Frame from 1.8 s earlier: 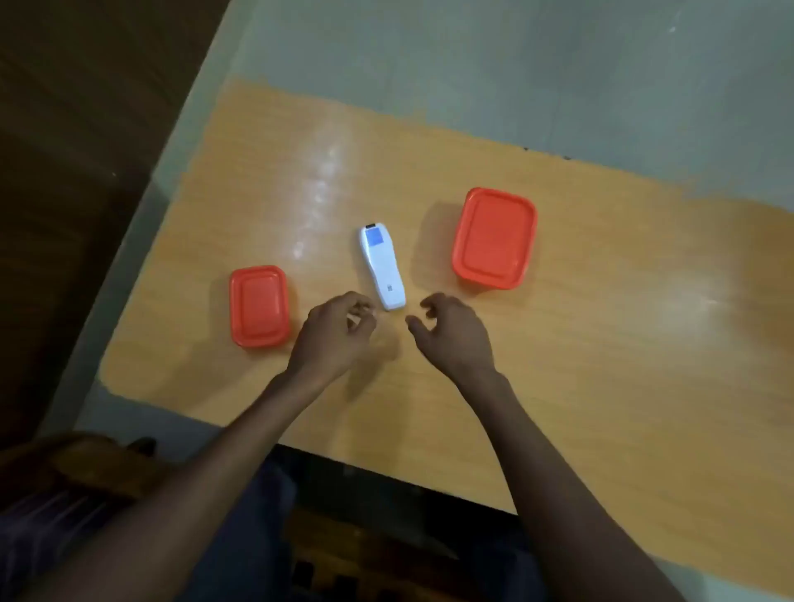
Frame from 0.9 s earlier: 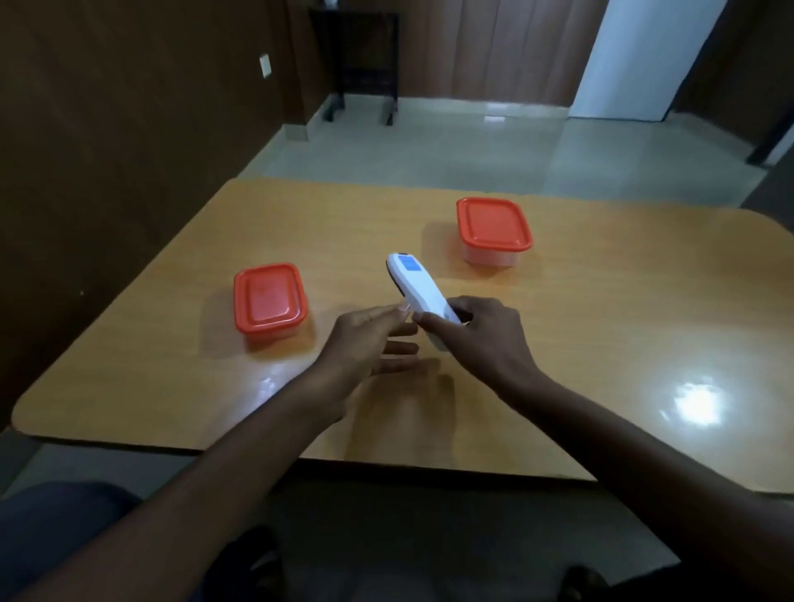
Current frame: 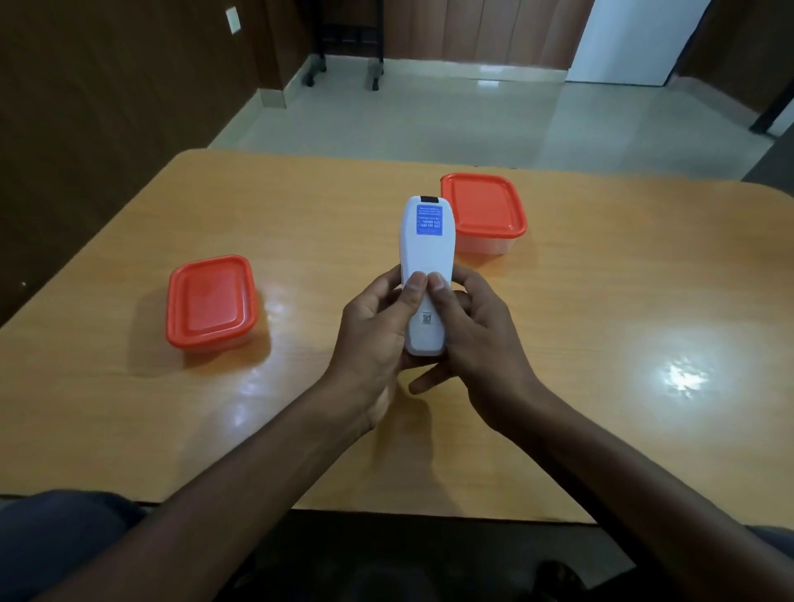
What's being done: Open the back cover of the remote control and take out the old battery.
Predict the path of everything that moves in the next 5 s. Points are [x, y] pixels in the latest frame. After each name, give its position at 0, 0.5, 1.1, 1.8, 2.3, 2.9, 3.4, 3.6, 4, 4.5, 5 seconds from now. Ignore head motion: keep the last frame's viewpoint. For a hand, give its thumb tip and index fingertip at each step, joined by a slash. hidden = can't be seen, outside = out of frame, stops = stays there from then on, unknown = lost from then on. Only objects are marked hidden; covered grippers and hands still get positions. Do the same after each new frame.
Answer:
white remote control: [427, 273] [426, 284] [418, 282] [421, 281] [402, 290] [406, 300] [408, 296] [408, 302] [411, 310] [393, 306] [391, 308]
white battery cover: [426, 323] [428, 340] [450, 325] [462, 322] [490, 313] [507, 322] [527, 333] stops
red battery: hidden hidden hidden hidden [425, 323] [415, 330] hidden hidden hidden [444, 306] [472, 347]
red battery: hidden hidden hidden hidden [433, 318] [424, 329] hidden hidden hidden [404, 340] [402, 342]
left hand: [420, 281]/[419, 266] [421, 293]/[418, 259] [429, 303]/[409, 265] [432, 290]/[406, 268] [415, 286]/[398, 261] [408, 288]/[394, 263] [414, 289]/[396, 252] [414, 293]/[394, 257] [421, 300]/[404, 268] [402, 291]/[384, 265] [401, 290]/[383, 264]
right hand: [435, 278]/[428, 268] [431, 297]/[427, 261] [418, 335]/[438, 289] [424, 330]/[443, 299] [454, 313]/[476, 273] [456, 310]/[454, 299] [417, 329]/[419, 319] [415, 332]/[417, 319] [417, 339]/[422, 332] [440, 305]/[446, 292] [416, 332]/[423, 313]

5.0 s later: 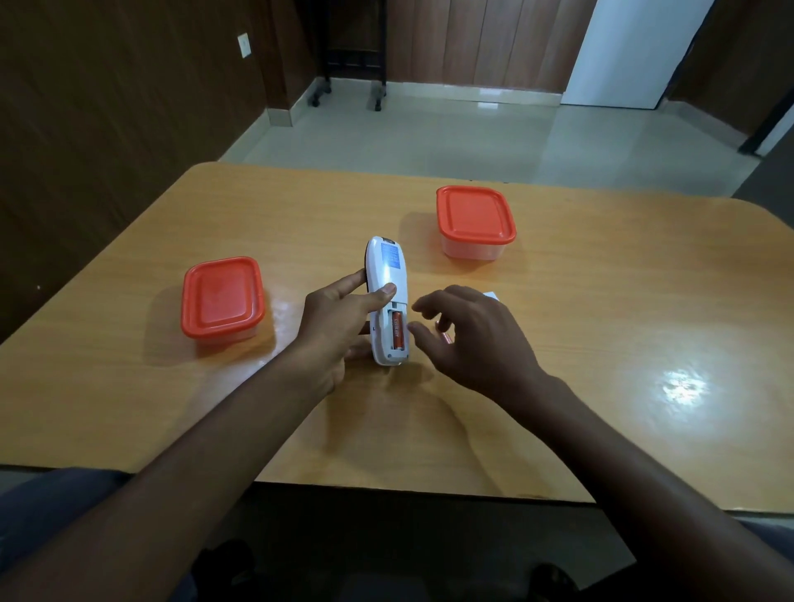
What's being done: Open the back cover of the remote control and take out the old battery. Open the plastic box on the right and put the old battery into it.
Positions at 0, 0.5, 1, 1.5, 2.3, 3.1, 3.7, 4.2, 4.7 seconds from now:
white remote control: [387, 300] [393, 301] [403, 298] [385, 316] [383, 323] [399, 317] stops
red battery: [397, 329] [401, 331] hidden hidden [456, 331] stops
large clear plastic box: [474, 241] [474, 241] [474, 241] [474, 241] [474, 241] [422, 269] [434, 259] [410, 261] [418, 262]
large red lid: [475, 215] [475, 215] [475, 215] [475, 215] [475, 215] [444, 234] [463, 261] [435, 242] [440, 217]
left hand: [397, 286]/[381, 264] [403, 293]/[385, 265] [414, 299]/[388, 269] [393, 304]/[371, 288] [397, 275]/[386, 282] [373, 233]/[426, 247] [421, 271]/[416, 231] [463, 320]/[389, 214] [468, 316]/[390, 205]
right hand: [410, 325]/[417, 308] [402, 339]/[406, 320] [414, 331]/[423, 321] [446, 325]/[441, 326] [491, 260]/[494, 233] [439, 296]/[444, 270] [465, 251]/[468, 255] [462, 247]/[459, 270] [476, 231]/[479, 276]

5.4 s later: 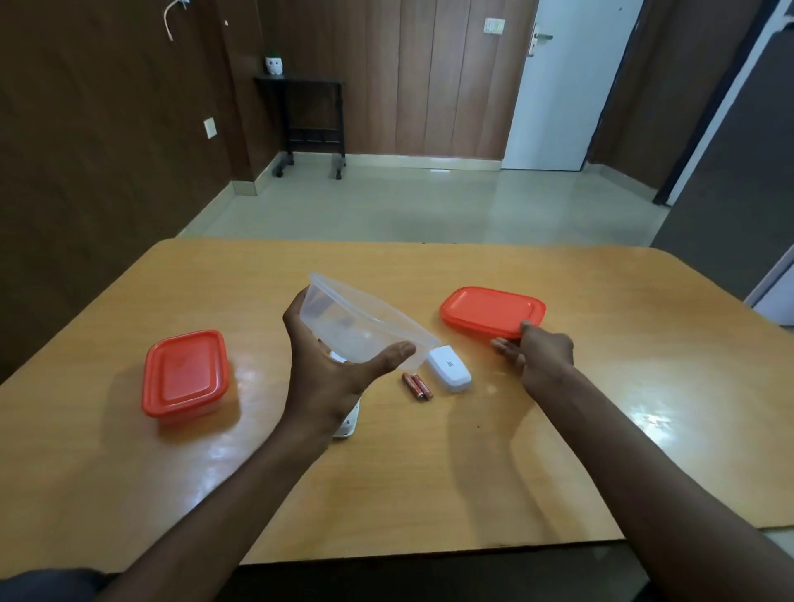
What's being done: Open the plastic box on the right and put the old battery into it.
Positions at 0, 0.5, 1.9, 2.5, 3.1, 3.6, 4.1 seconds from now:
red battery: [422, 386] hidden [417, 381] [479, 384] [542, 387] stops
large clear plastic box: [366, 325] [450, 349] [555, 395] stops
left hand: [417, 354]/[325, 281] [436, 359]/[423, 314] [395, 420]/[406, 404] [414, 415]/[417, 402] [404, 414]/[410, 398] [421, 415]/[415, 412] [435, 407]/[426, 407]
right hand: [521, 324]/[517, 336] [478, 301]/[465, 325] [419, 375]/[417, 367] [562, 371]/[561, 368] [400, 381]/[394, 373] [517, 372]/[518, 363] [514, 331]/[513, 331]

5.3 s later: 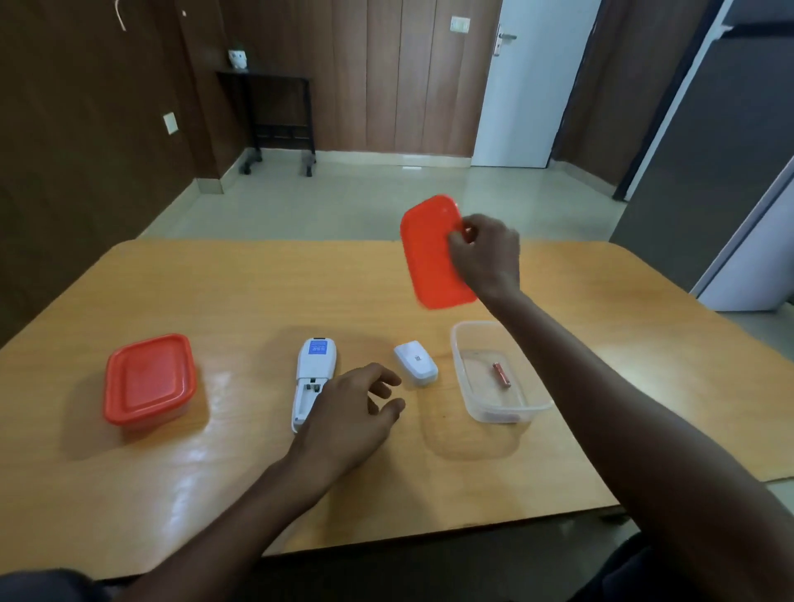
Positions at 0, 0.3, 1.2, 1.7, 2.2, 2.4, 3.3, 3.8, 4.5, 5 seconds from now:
large clear plastic box: [499, 372] [499, 372] [475, 392] [450, 362] [434, 354] [442, 355] [432, 367] [436, 360] [446, 376] [508, 304]
large red lid: [438, 252] [498, 347] [469, 379] [446, 348] [429, 340] [438, 341] [429, 357] [434, 349] [445, 367] [509, 290]
left hand: [403, 397]/[401, 381] [450, 412]/[441, 367] [427, 393]/[419, 356] [417, 372]/[400, 342] [423, 381]/[399, 357] [451, 403]/[420, 365] [422, 371]/[387, 345] [450, 392]/[394, 363] [460, 404]/[412, 366] [515, 282]/[490, 316]
right hand: [459, 235]/[454, 236] [529, 322]/[525, 312] [503, 297]/[501, 328] [491, 300]/[486, 341] [484, 296]/[481, 334] [518, 294]/[491, 328] [486, 278]/[490, 336] [501, 303]/[460, 329] [523, 275]/[498, 329] [553, 297]/[540, 321]

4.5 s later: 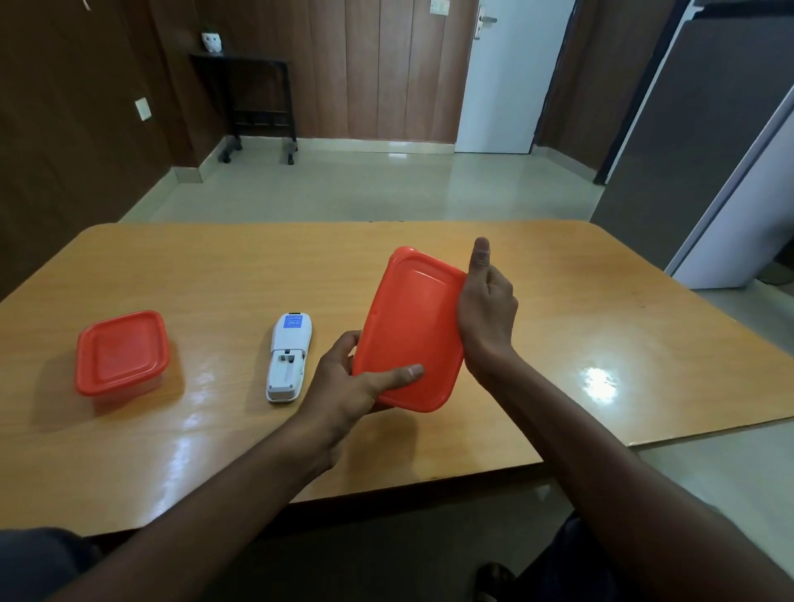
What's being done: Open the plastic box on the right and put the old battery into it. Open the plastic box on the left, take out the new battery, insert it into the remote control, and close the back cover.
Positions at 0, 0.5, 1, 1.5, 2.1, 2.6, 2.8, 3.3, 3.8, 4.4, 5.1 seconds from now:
large clear plastic box: [411, 336] [474, 274] [560, 250] [581, 230] stops
large red lid: [411, 329] [474, 261] [563, 235] [583, 217] stops
small clear plastic box: [127, 379] [127, 379] [127, 379] [127, 379] [127, 379] [127, 379] [118, 381] [287, 353] [368, 336] [350, 341] [371, 342]
small red lid: [123, 353] [123, 353] [123, 353] [123, 353] [123, 353] [123, 353] [112, 349] [283, 326] [368, 321] [349, 325] [432, 289]
left hand: [425, 363]/[382, 332] [481, 249]/[459, 285] [537, 250]/[545, 246] [567, 235]/[568, 232] [405, 253]/[412, 248] [58, 364]/[65, 348] [73, 372]/[69, 353] [275, 332]/[246, 314] [296, 296]/[365, 303] [300, 298]/[342, 287] [323, 298]/[375, 308]
right hand: [484, 239]/[463, 293] [518, 264]/[507, 289] [588, 242]/[583, 249] [623, 225]/[616, 231] [449, 241]/[451, 254] [176, 364]/[185, 354] [127, 364]/[150, 354] [330, 314]/[306, 308] [343, 369]/[342, 315] [325, 360]/[332, 316] [473, 240]/[461, 271]

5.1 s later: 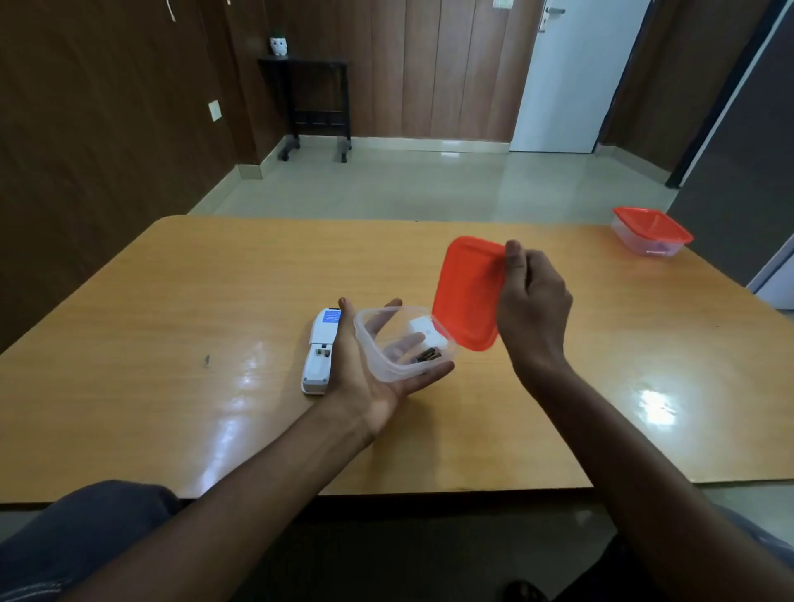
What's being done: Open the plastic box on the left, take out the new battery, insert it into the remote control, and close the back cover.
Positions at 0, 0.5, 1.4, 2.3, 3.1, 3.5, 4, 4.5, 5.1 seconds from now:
small clear plastic box: [404, 344] [434, 376] [473, 390] stops
small red lid: [471, 293] [479, 345] [475, 322] stops
dark green battery: [426, 356] [452, 396] [482, 371] [380, 371] [365, 392] [365, 392] [365, 392] [365, 392] [341, 348]
dark green battery: [432, 357] [454, 400] hidden hidden hidden [368, 348] [340, 361] stops
left hand: [360, 296]/[411, 309] [376, 309]/[422, 348] [442, 394]/[438, 382] [349, 388]/[324, 359] [354, 384]/[322, 349] stops
right hand: [519, 244]/[503, 276] [499, 310]/[506, 316] [485, 377]/[487, 370] [398, 370]/[407, 366] [469, 373]/[474, 363] [377, 345]/[369, 332] [354, 358]/[351, 359] [349, 356]/[343, 356] [369, 335]/[362, 325]

